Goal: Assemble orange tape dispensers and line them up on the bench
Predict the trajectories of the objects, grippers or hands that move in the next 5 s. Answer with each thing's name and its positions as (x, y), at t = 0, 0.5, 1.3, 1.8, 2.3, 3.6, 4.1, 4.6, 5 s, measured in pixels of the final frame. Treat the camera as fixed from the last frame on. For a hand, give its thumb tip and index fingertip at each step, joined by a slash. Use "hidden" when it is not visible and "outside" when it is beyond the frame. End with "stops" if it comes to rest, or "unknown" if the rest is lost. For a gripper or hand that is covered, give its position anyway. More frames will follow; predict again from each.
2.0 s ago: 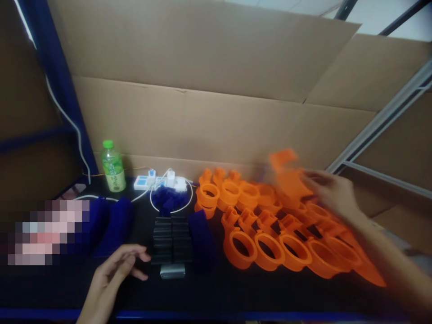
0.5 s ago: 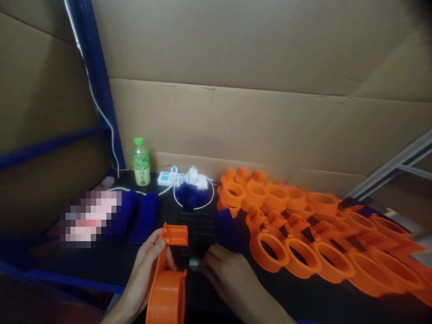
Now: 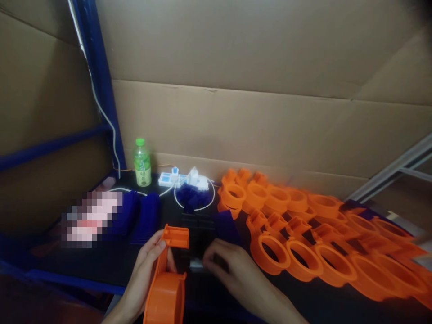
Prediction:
orange tape dispenser body: (167, 282) (165, 283) (170, 287) (176, 288) (178, 289) (172, 280) (172, 282) (172, 281) (178, 284)
serrated metal blade: hidden (205, 249) (211, 255) (207, 254) (200, 251) (178, 228) (179, 229) (179, 229) (184, 232)
left hand: (168, 236)/(177, 234) (170, 241)/(180, 236) (177, 248)/(184, 234) (183, 255)/(189, 238) (185, 256)/(192, 240) (172, 239)/(176, 228) (173, 241)/(177, 229) (172, 241)/(176, 229) (179, 245)/(182, 230)
right hand: (207, 259)/(207, 265) (207, 237)/(210, 249) (208, 244)/(211, 253) (204, 245)/(208, 252) (199, 245)/(202, 250) (206, 231)/(204, 230) (215, 249)/(212, 243) (215, 249)/(212, 243) (206, 245)/(204, 237)

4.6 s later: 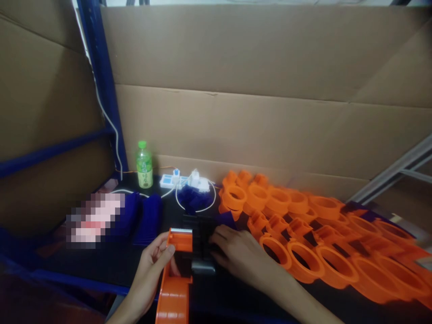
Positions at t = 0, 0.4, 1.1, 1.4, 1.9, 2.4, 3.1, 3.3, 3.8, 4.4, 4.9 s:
orange tape dispenser body: (174, 282) (180, 285) (180, 291) (179, 291) (179, 290) (167, 288) (169, 286) (169, 286) (169, 285) (170, 285) (176, 283)
serrated metal blade: (181, 230) (186, 233) (182, 236) (182, 237) (181, 237) (178, 237) (176, 235) (176, 234) (176, 234) (174, 232) (171, 230)
black plastic insert: hidden (203, 242) (188, 243) (187, 245) (186, 244) (179, 244) (178, 243) (177, 241) (178, 241) (177, 239) (174, 237)
small blue side cap: hidden hidden hidden hidden hidden hidden hidden hidden (190, 206) (191, 233) (183, 235)
left hand: (174, 242)/(178, 230) (180, 246)/(183, 232) (186, 250)/(187, 234) (185, 252)/(187, 236) (186, 251)/(188, 236) (172, 238)/(178, 242) (171, 235)/(176, 239) (170, 235)/(176, 237) (171, 235)/(177, 237) (169, 234)/(176, 234) (169, 233)/(175, 228)
right hand: (217, 250)/(213, 244) (208, 246)/(205, 238) (192, 249)/(192, 244) (193, 248)/(193, 244) (190, 247)/(189, 244) (190, 221)/(184, 213) (201, 203)/(194, 200) (200, 202)/(190, 197) (196, 202)/(188, 202) (194, 224)/(186, 218) (183, 248)/(178, 219)

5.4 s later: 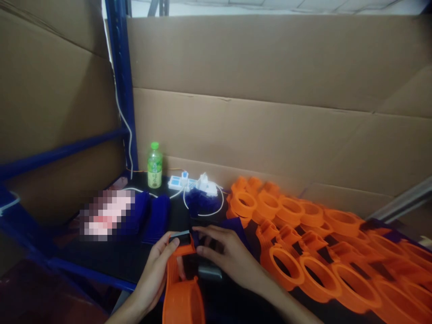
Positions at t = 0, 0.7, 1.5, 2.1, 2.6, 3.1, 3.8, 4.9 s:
orange tape dispenser body: (182, 287) (184, 287) (180, 292) (178, 294) (174, 295) (174, 295) (175, 291) (200, 291)
small blue side cap: (196, 239) (193, 240) (194, 249) (193, 251) (194, 253) (190, 254) (184, 244) (190, 249)
left hand: (180, 237)/(186, 234) (179, 237)/(185, 235) (180, 241)/(187, 234) (185, 251)/(188, 241) (187, 251)/(190, 243) (179, 243)/(189, 242) (177, 240)/(181, 232) (186, 251)/(189, 239)
right hand: (197, 247)/(191, 228) (197, 258)/(189, 225) (198, 261)/(187, 237) (196, 264)/(188, 240) (197, 265)/(189, 245) (195, 269)/(194, 249) (190, 261)/(189, 228) (198, 259)/(194, 251)

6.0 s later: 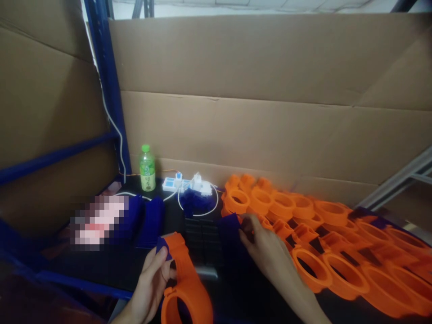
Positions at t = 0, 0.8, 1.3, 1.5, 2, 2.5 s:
orange tape dispenser body: (185, 283) (183, 287) (187, 287) (188, 287) (183, 284) (179, 290)
small blue side cap: (163, 248) (162, 254) (162, 255) (162, 258) (166, 286) (166, 306)
flat blue cover plate: (233, 232) (189, 263) (195, 262) (196, 265) (204, 287) (206, 297)
left hand: (170, 245)/(178, 246) (167, 249)/(172, 230) (166, 249)/(166, 229) (171, 252)/(168, 229) (180, 292)/(172, 238) outside/(175, 243)
right hand: (244, 229)/(242, 220) (194, 280)/(193, 260) (191, 272)/(190, 255) (194, 275)/(192, 256) (194, 254)/(194, 248) (199, 263)/(198, 258)

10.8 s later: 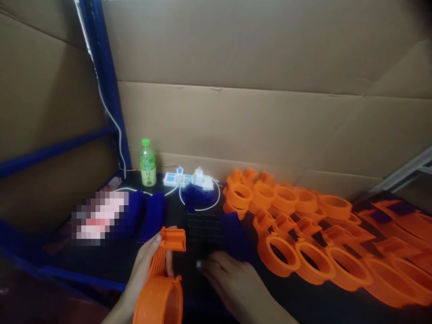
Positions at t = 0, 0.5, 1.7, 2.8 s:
orange tape dispenser body: (161, 284) (174, 286) (172, 292) (178, 293)
serrated metal blade: hidden hidden (208, 257) (192, 253)
left hand: (164, 233)/(176, 229) (173, 240)/(179, 227) (180, 250)/(186, 235) (186, 260)/(193, 241)
right hand: (212, 269)/(205, 270) (219, 267)/(213, 271) (208, 253)/(211, 260) (194, 248)/(193, 252)

